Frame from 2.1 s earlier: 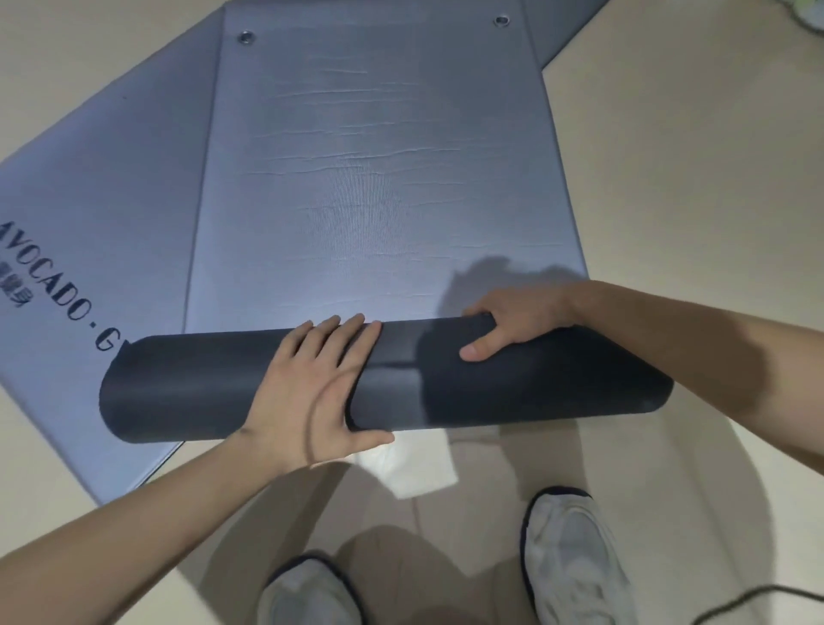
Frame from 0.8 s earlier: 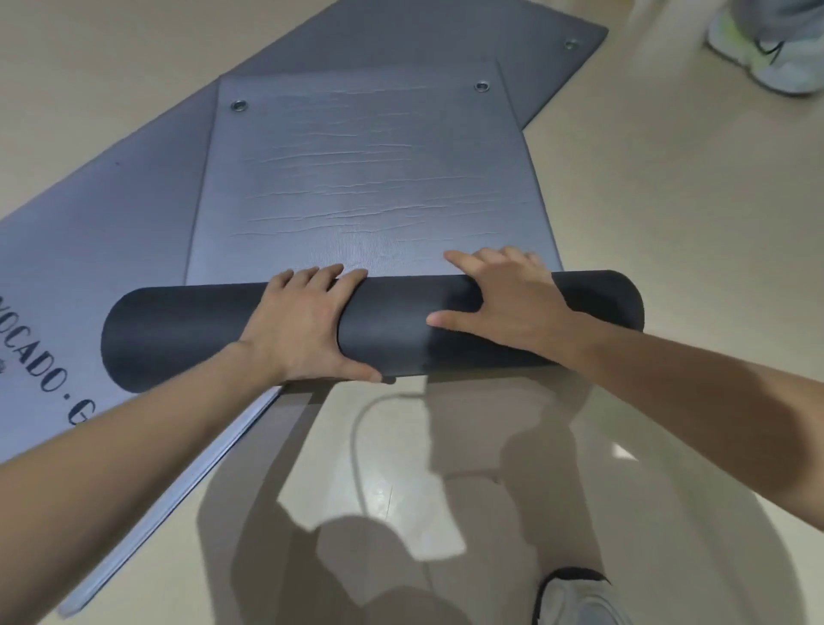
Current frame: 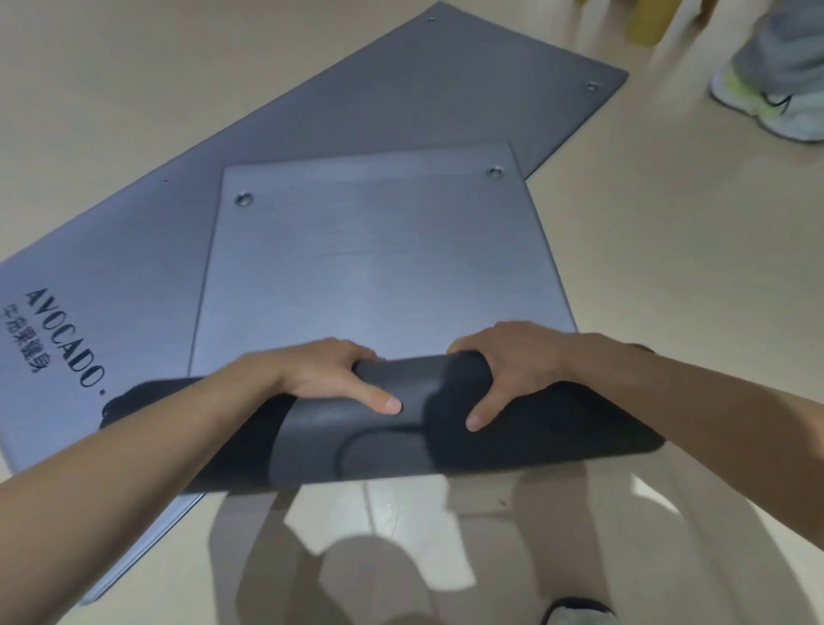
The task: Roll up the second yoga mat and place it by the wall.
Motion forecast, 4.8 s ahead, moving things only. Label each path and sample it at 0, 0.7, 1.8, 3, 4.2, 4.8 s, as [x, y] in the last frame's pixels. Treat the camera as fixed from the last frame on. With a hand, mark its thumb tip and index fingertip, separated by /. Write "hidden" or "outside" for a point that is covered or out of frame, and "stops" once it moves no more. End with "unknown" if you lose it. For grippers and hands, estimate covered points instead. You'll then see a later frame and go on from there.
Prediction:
blue-gray yoga mat with black underside: [384, 393] [385, 376] [382, 312] [376, 436] [377, 319] [370, 343]
left hand: [398, 409]/[389, 383] [405, 442]/[397, 338] [384, 363]/[372, 267] [413, 444]/[385, 376] [399, 371]/[380, 261] [385, 375]/[361, 296]
right hand: [471, 428]/[456, 374] [453, 389]/[464, 337] [453, 359]/[450, 269] [463, 394]/[464, 351] [447, 360]/[463, 265] [439, 377]/[454, 298]

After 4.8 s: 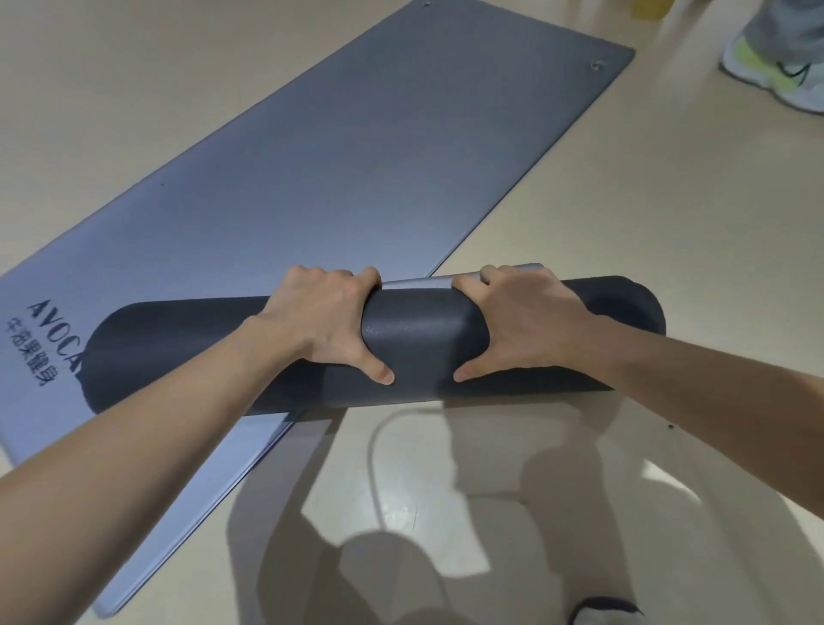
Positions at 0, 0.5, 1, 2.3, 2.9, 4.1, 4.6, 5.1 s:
blue-gray yoga mat with black underside: [380, 345] [336, 490] [344, 442] [337, 280] hidden hidden hidden hidden
left hand: [397, 379]/[369, 297] [371, 456]/[369, 373] [420, 478]/[404, 369] [432, 374]/[428, 280] [713, 533]/[385, 372] unknown
right hand: [453, 379]/[464, 295] [440, 447]/[432, 381] [518, 322]/[524, 289] [568, 325]/[585, 282] [622, 430]/[627, 323] unknown

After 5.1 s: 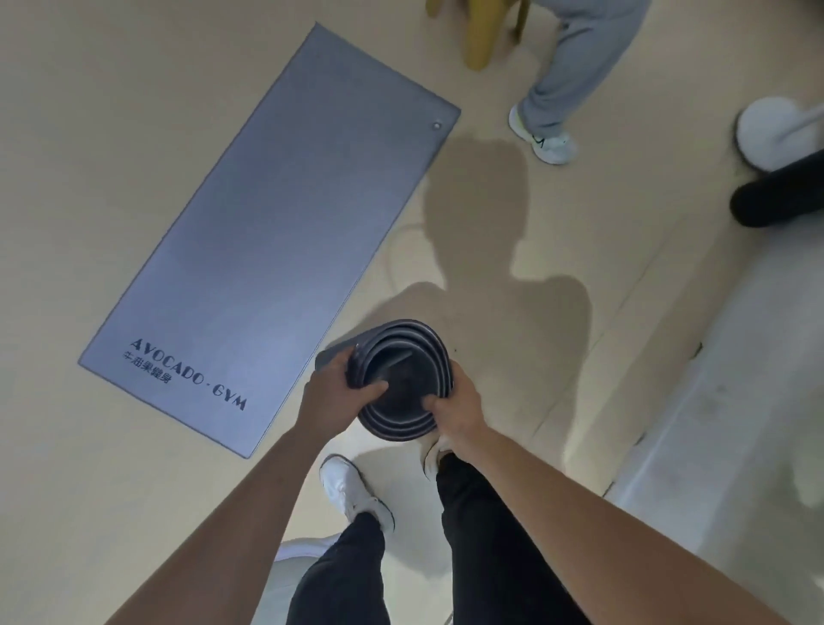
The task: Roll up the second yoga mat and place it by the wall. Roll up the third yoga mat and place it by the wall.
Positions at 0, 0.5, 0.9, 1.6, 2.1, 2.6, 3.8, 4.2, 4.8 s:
blue-gray yoga mat with black underside: [399, 379] [513, 356] [606, 337] [669, 265] [722, 261] [750, 269] [781, 239] [781, 239] hidden
left hand: [388, 384]/[369, 351] [650, 328]/[642, 290] [821, 229]/[822, 217] outside outside outside outside outside outside/[444, 598]
right hand: [426, 404]/[430, 368] [704, 369]/[727, 323] outside outside outside outside outside [733, 281]/[712, 300] [356, 459]/[342, 461]

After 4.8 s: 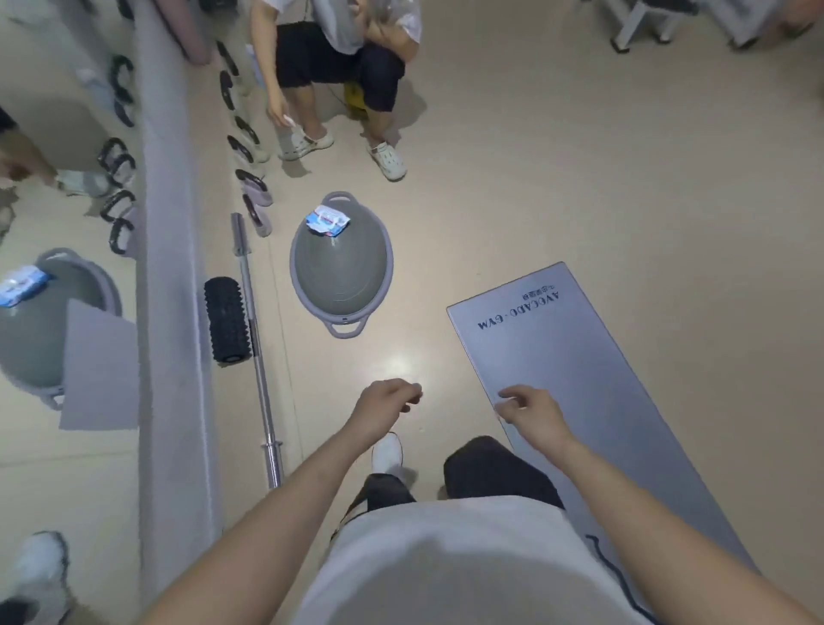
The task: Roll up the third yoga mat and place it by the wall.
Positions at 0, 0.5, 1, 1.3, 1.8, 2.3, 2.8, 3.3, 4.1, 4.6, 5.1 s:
blue-gray yoga mat with black underside: [592, 406] [592, 406] [592, 406] [521, 356] [532, 352] [517, 389] [484, 418] [490, 424] [491, 424] [498, 428] [501, 426]
left hand: [417, 389]/[420, 405] [506, 244]/[502, 257] [490, 282]/[490, 283] [466, 310]/[462, 305] [481, 310]/[477, 301] [468, 318]/[477, 321] [450, 380]/[449, 378] [470, 399]/[472, 397] [452, 390]/[472, 392] [469, 402]/[477, 395] [479, 404]/[492, 402]
right hand: [499, 409]/[499, 402] [545, 287]/[547, 288] [492, 304]/[500, 313] [461, 321]/[478, 331] [470, 302]/[475, 316] [441, 392]/[437, 393] [424, 452]/[423, 453] [438, 416]/[458, 416] [447, 406]/[454, 413] [460, 415]/[474, 427] [460, 419]/[483, 429]

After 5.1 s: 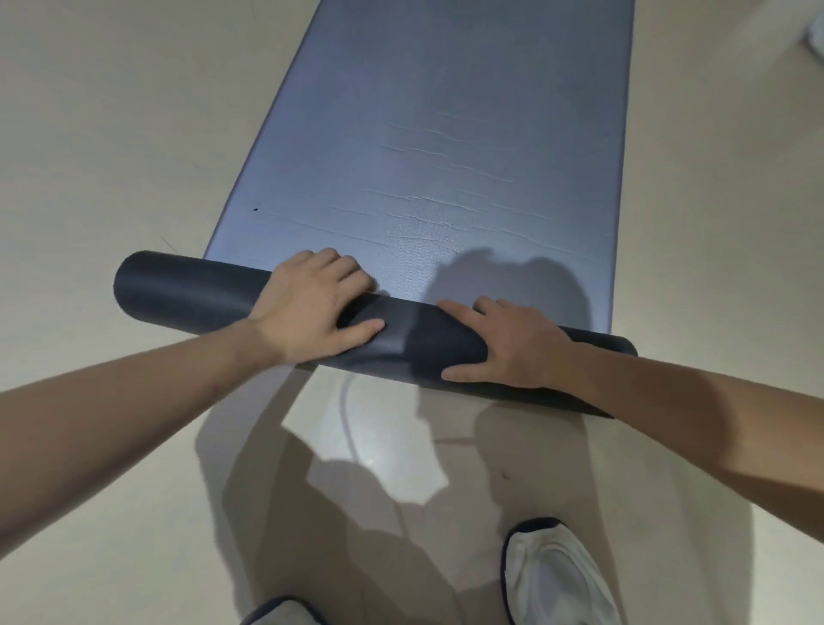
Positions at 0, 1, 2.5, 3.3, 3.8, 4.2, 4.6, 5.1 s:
blue-gray yoga mat with black underside: [406, 271] [425, 251] [415, 264] [423, 218] [394, 321] [383, 325] [391, 306] [383, 275]
left hand: [382, 323]/[363, 290] [409, 328]/[392, 296] [406, 291]/[394, 252] [396, 283]/[389, 214] [362, 385]/[379, 348] [391, 423]/[389, 311] [382, 375]/[400, 273] [379, 324]/[376, 239]
right hand: [444, 369]/[443, 298] [432, 346]/[473, 278] [459, 365]/[471, 273] [470, 293]/[487, 206] [467, 373]/[459, 339] [454, 348]/[450, 305] [449, 348]/[463, 287] [445, 332]/[451, 242]

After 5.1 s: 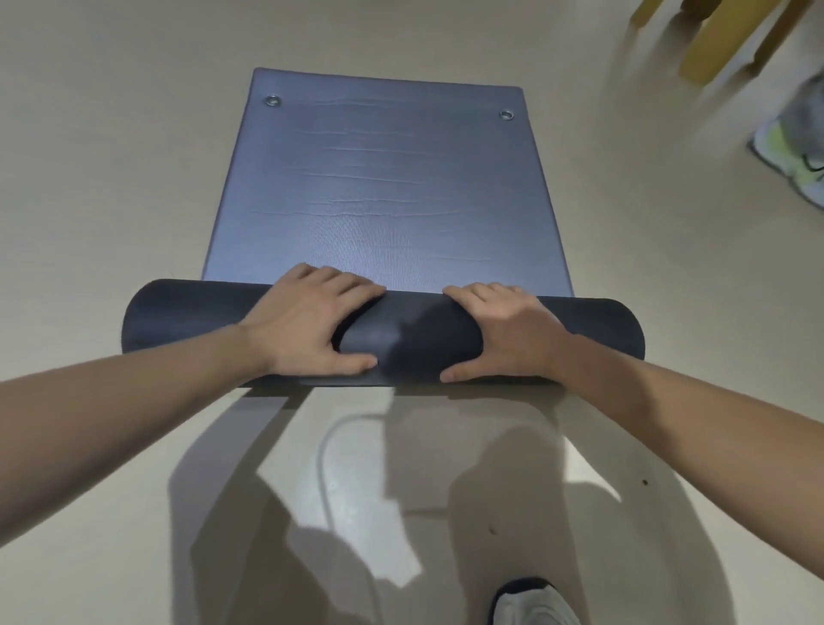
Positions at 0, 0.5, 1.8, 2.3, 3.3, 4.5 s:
blue-gray yoga mat with black underside: [384, 320] [388, 289] [365, 418] [373, 371] [369, 330] [375, 384]
left hand: [378, 366]/[380, 286] [367, 353]/[375, 254] [365, 508]/[353, 386] [375, 392]/[374, 333] [358, 370]/[364, 298] [380, 378]/[371, 323]
right hand: [440, 377]/[448, 293] [441, 340]/[452, 248] [436, 421]/[434, 392] [404, 450]/[417, 351] [400, 340]/[405, 311] [394, 447]/[414, 353]

